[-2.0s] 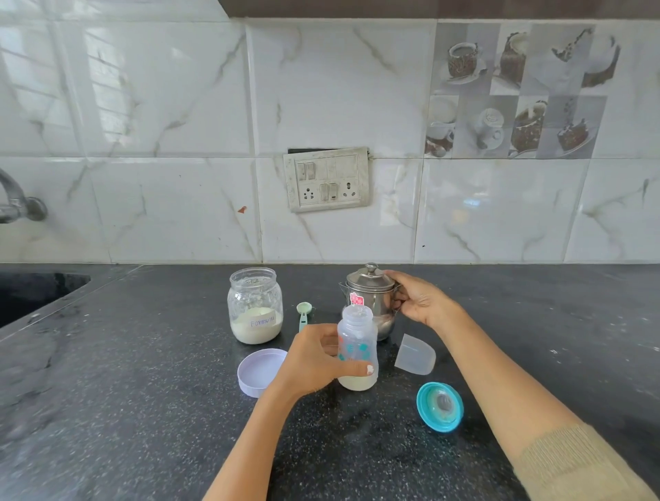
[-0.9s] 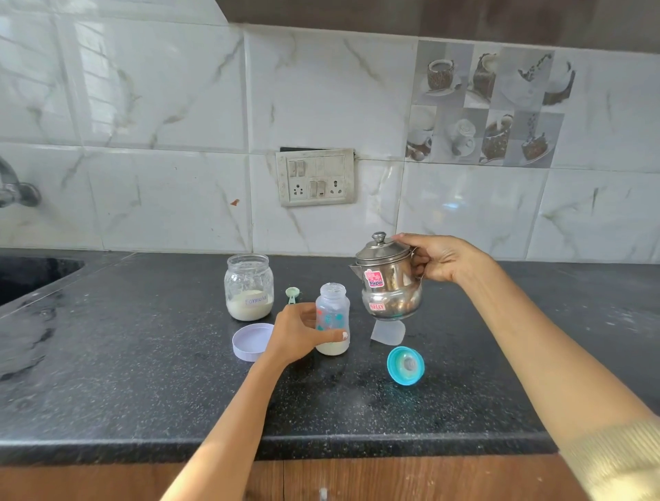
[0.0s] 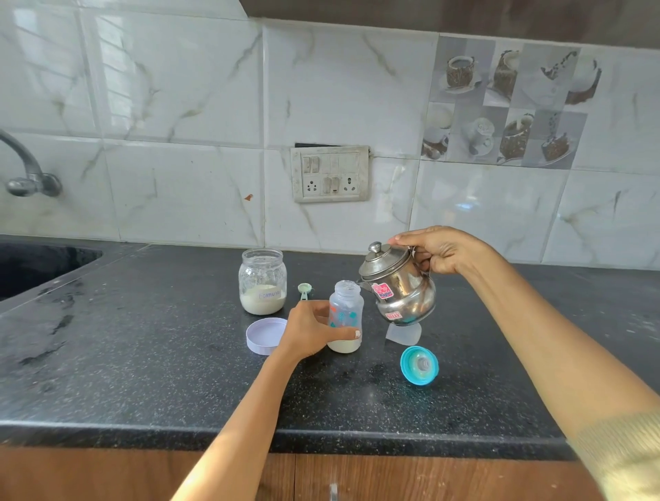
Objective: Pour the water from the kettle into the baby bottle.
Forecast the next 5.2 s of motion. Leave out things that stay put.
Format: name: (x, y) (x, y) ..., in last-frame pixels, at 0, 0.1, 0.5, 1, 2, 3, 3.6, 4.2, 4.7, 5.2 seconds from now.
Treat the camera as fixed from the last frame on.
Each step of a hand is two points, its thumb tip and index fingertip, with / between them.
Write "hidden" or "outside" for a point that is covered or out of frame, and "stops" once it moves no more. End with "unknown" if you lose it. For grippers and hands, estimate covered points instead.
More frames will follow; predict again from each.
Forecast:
right hand: (390, 246)/(391, 248) (390, 246)/(391, 249) (385, 242)/(382, 244) (381, 239)/(379, 241) (381, 239)/(380, 241) (380, 239)/(378, 242) (378, 238)/(377, 238) stops

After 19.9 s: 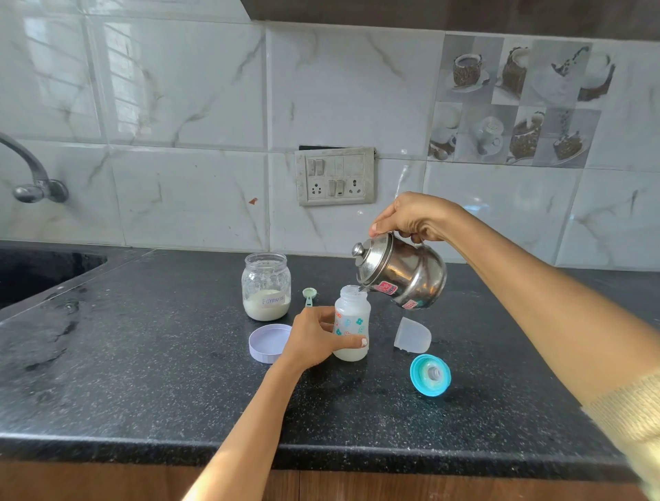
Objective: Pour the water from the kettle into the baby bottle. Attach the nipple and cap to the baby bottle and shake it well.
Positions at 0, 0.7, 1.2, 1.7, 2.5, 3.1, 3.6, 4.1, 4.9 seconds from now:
stainless steel kettle: (401, 272) (401, 272) (404, 276) (387, 264) (365, 273) (367, 277) (376, 300) stops
teal bottle ring with clear nipple: (430, 375) (430, 375) (430, 375) (430, 375) (430, 375) (430, 375) (430, 375) (430, 375) (401, 306)
right hand: (372, 232)/(370, 234) (373, 232)/(370, 232) (382, 235)/(378, 235) (391, 234)/(388, 233) (373, 258)/(371, 255) (374, 262)/(371, 261) (400, 265)/(393, 262) (453, 375)/(427, 341) (400, 329)/(386, 289)

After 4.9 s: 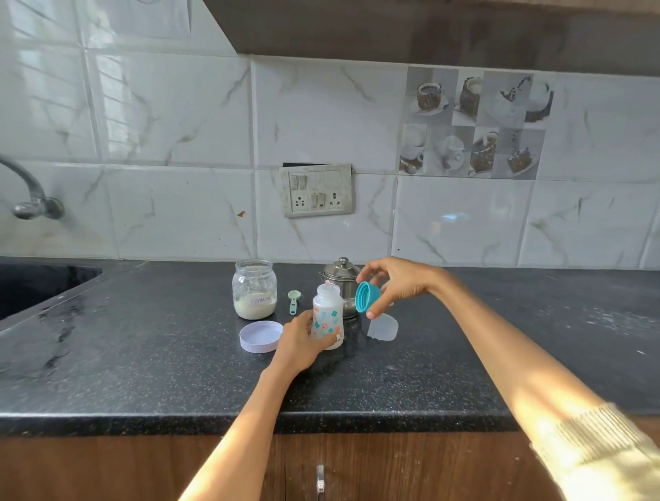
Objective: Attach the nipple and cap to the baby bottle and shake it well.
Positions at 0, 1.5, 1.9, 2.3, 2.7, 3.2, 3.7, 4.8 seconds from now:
teal bottle ring with clear nipple: (368, 297) (325, 292) stops
right hand: (368, 317)/(357, 285) (329, 303)/(312, 289) (295, 279)/(334, 278) (336, 297)/(316, 280) (341, 294)/(313, 282) (340, 297)/(314, 284) (306, 273)/(334, 282) (312, 299)/(334, 290)

